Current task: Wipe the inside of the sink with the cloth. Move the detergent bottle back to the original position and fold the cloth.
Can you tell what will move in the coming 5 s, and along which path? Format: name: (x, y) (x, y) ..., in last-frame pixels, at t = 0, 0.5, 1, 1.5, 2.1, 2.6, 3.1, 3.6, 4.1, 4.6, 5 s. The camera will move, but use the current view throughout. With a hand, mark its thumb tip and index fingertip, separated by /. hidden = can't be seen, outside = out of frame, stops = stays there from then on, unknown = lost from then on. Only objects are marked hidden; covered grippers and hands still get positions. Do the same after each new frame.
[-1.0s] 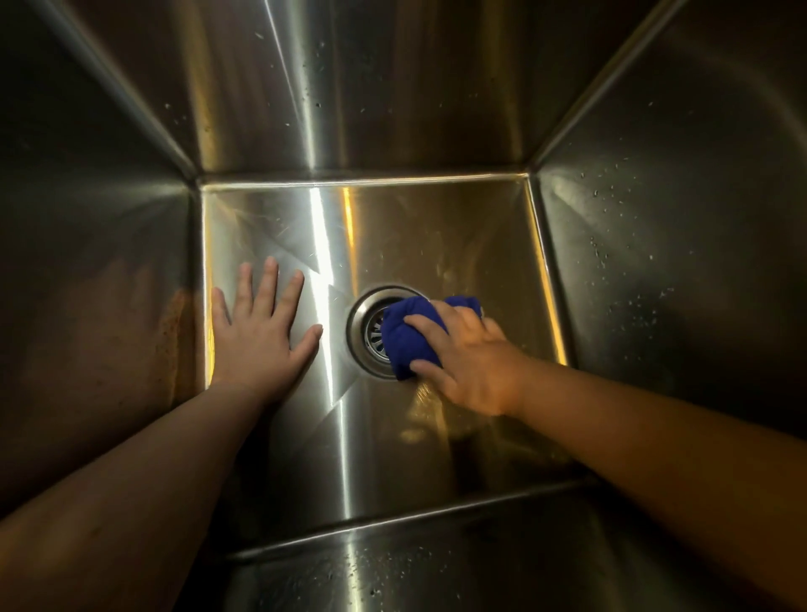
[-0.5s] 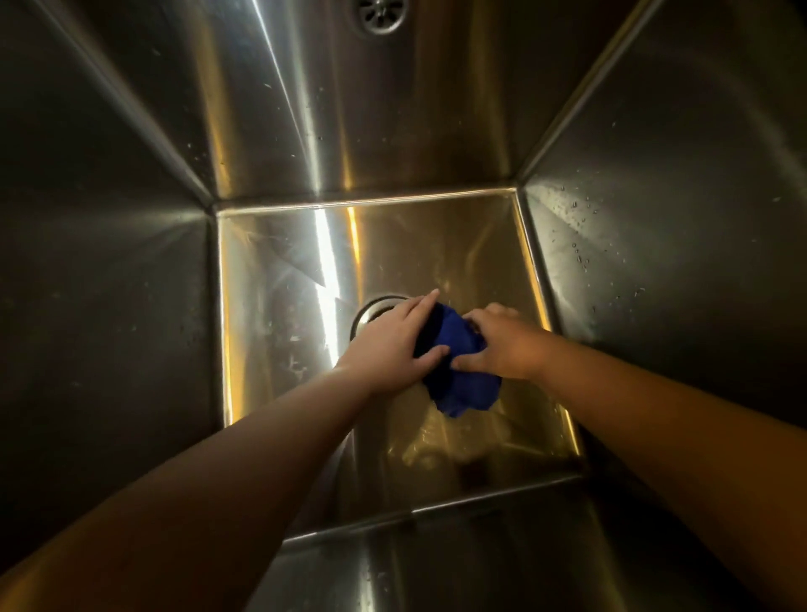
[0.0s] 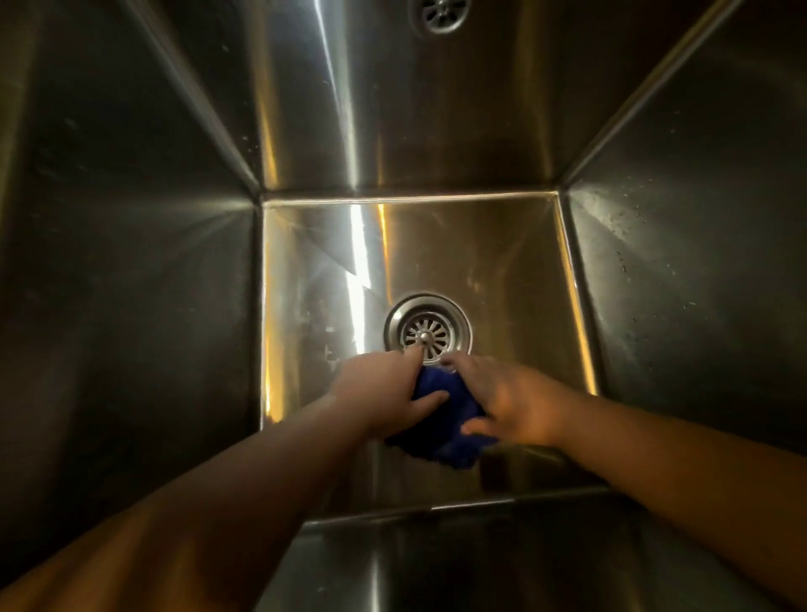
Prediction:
blue cloth: (439, 414) (370, 375) (316, 276) (388, 426) (443, 440) (430, 412) (471, 237) hidden hidden hidden hidden
left hand: (446, 389)/(416, 366) (344, 386)/(330, 333) (296, 300)/(273, 241) (364, 454)/(353, 440) (406, 462)/(410, 402) (414, 408)/(413, 365) (385, 351)/(441, 124) unknown
right hand: (462, 422)/(440, 357) (368, 409)/(348, 348) (321, 316)/(295, 256) (405, 474)/(375, 440) (462, 442)/(447, 408) (431, 433)/(418, 376) unknown

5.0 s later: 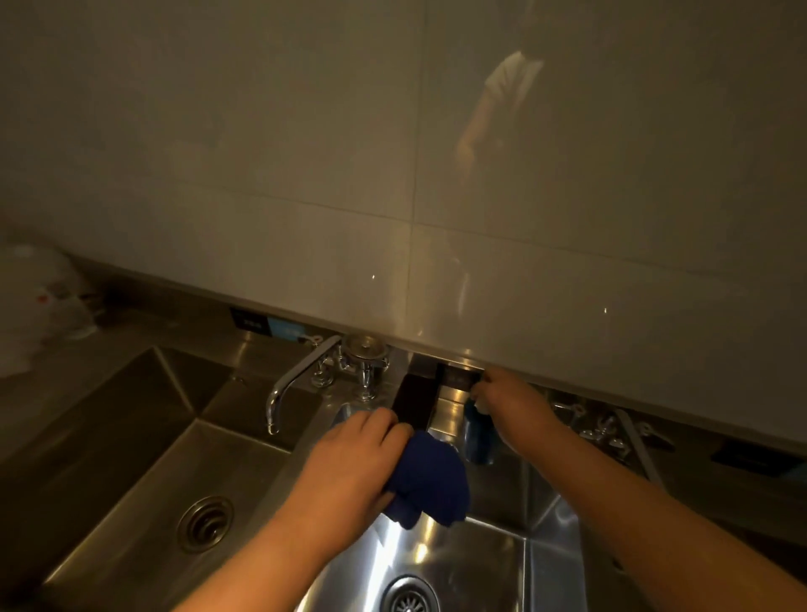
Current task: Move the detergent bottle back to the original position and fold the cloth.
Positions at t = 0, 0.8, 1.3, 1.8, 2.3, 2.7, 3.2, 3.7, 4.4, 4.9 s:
blue cloth: (425, 477) outside outside outside outside outside outside outside outside outside
blue detergent pump bottle: (478, 429) (92, 517) outside (18, 376) (47, 356) stops
left hand: (389, 520)/(408, 450) outside outside outside outside outside outside/(1, 391) outside outside outside
right hand: (474, 396)/(475, 395) (19, 510)/(6, 492) outside (0, 349)/outside (41, 337)/(49, 327) (15, 340)/(23, 312) outside/(15, 394) outside outside outside

